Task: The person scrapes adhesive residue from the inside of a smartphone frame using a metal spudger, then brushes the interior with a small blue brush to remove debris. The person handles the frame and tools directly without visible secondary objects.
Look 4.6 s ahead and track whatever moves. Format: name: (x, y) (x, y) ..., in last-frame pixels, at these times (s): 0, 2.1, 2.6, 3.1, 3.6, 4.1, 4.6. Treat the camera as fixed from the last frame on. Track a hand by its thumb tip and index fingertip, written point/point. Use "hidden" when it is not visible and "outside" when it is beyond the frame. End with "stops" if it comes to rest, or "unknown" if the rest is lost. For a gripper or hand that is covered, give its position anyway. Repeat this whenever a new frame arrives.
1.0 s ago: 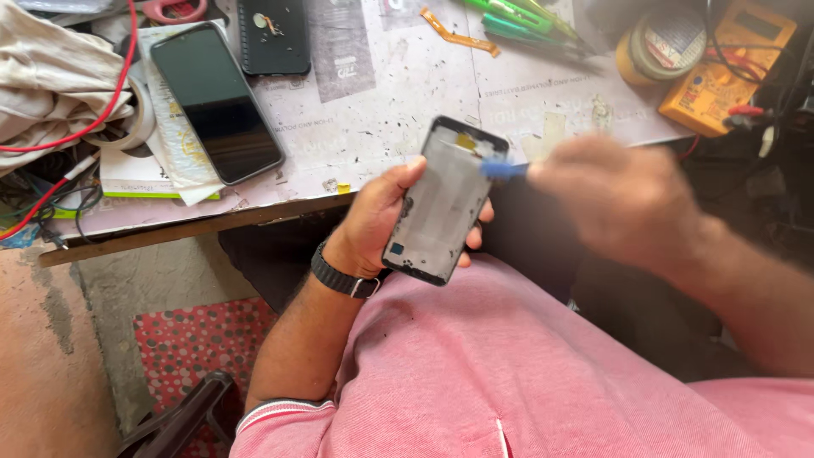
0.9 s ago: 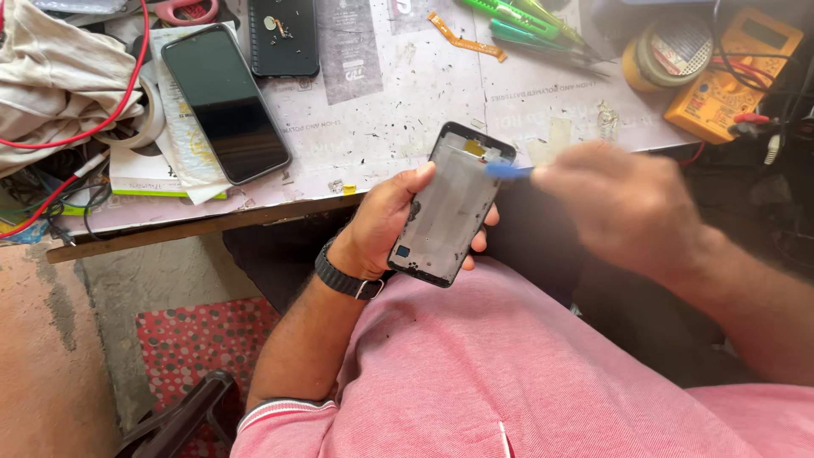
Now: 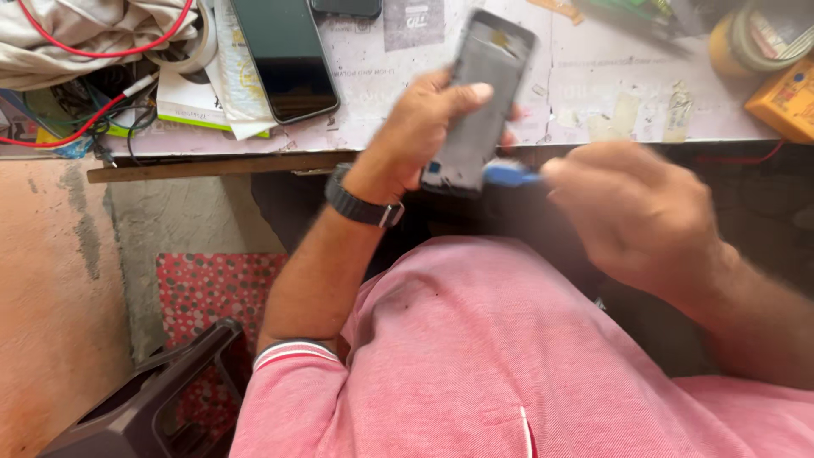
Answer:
smartphone frame with grey interior: (478, 104) hidden hidden (569, 83) stops
blue toothbrush: (534, 177) (403, 198) (387, 200) (450, 226) (559, 227) (758, 337) (732, 451)
right hand: (562, 188)/(561, 173) (408, 201)/(409, 191) (387, 206)/(386, 199) (445, 220)/(445, 219) (611, 264)/(588, 249) (765, 371)/(748, 343) outside/(788, 442)

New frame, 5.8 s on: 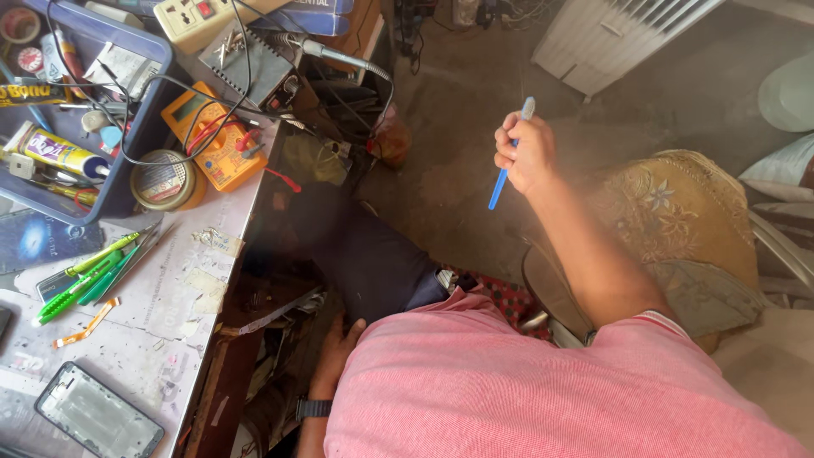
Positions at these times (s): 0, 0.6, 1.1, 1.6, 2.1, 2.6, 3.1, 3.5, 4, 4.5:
smartphone frame with grey interior: (99, 412) (99, 412) (99, 412) (99, 412) (99, 412) (99, 412) (125, 407) (109, 426) (133, 441) (140, 443)
blue toothbrush: (510, 155) (508, 164) (496, 170) (496, 181) (450, 187) (410, 229) (159, 425) (95, 434) (109, 442) outside
left hand: (364, 316)/(349, 304) (365, 316)/(347, 302) (366, 314)/(344, 304) (366, 315)/(344, 304) (367, 316)/(354, 308) outside (122, 448)/outside outside outside outside
right hand: (516, 114)/(506, 127) (516, 114)/(502, 130) (495, 124)/(485, 143) (491, 134)/(482, 155) (442, 161)/(431, 162) (407, 255)/(400, 213) (181, 408)/(170, 405) (132, 423)/(88, 434) (133, 420)/(120, 433) (132, 418)/(110, 452)

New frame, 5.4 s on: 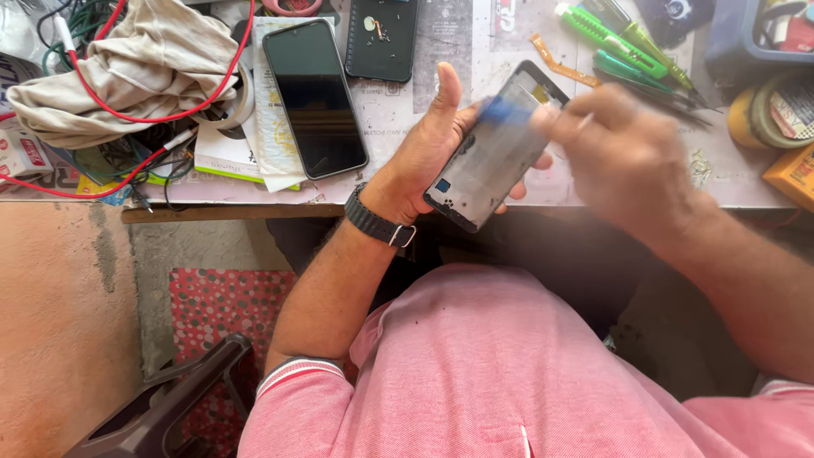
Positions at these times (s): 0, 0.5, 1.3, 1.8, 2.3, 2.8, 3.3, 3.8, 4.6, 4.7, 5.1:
smartphone frame with grey interior: (496, 146) (497, 152) (497, 155) (498, 149) (496, 157) (502, 157) (494, 162) (486, 144) (489, 126) (482, 124) (491, 124)
blue toothbrush: (532, 116) (500, 164) (532, 125) (563, 81) (592, 114) (579, 102) (587, 114) (548, 180) (482, 209) (515, 211) (491, 212)
left hand: (436, 70)/(534, 109) (440, 75)/(533, 112) (451, 82)/(539, 117) (479, 82)/(545, 113) (482, 83)/(548, 119) (483, 90)/(545, 123) (480, 96)/(539, 131) (461, 89)/(520, 115) (452, 74)/(518, 93) stops
right hand: (558, 160)/(531, 149) (559, 156)/(524, 137) (571, 137)/(545, 115) (604, 122)/(586, 96) (618, 125)/(594, 99) (628, 134)/(607, 110) (624, 141)/(604, 126) (579, 190)/(563, 182) (530, 225)/(505, 210) (530, 217)/(509, 205) (535, 224)/(511, 211)

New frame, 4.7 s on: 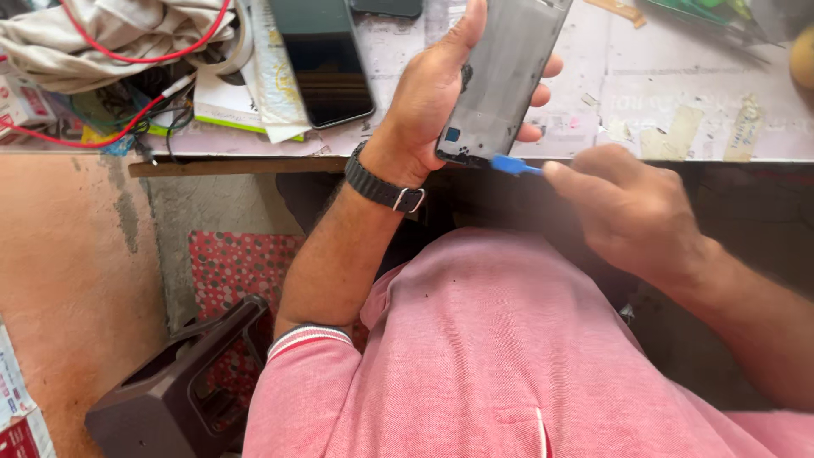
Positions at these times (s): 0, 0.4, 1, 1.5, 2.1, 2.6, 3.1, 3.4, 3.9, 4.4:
smartphone frame with grey interior: (504, 70) (514, 70) (512, 74) (514, 79) (520, 81) (521, 92) (518, 89) (513, 91) (522, 93) (507, 95)
blue toothbrush: (535, 170) (508, 171) (496, 174) (507, 130) (550, 62) (556, 70) (538, 81) (591, 9) (609, 28) (620, 41)
left hand: (467, 4)/(546, 28) (470, 7)/(547, 24) (470, 4)/(547, 24) (472, 13)/(556, 46) outside/(561, 34) (452, 2)/(567, 44) outside/(561, 43) outside/(561, 41) (473, 15)/(566, 44) (466, 16)/(560, 52)
right hand: (552, 178)/(529, 163) (557, 185)/(531, 171) (548, 184)/(516, 170) (527, 164)/(504, 151) (572, 112)/(544, 93) (600, 83)/(566, 56) (588, 95)/(554, 70) (594, 67)/(562, 42) (644, 51)/(627, 29) (655, 56)/(633, 40)

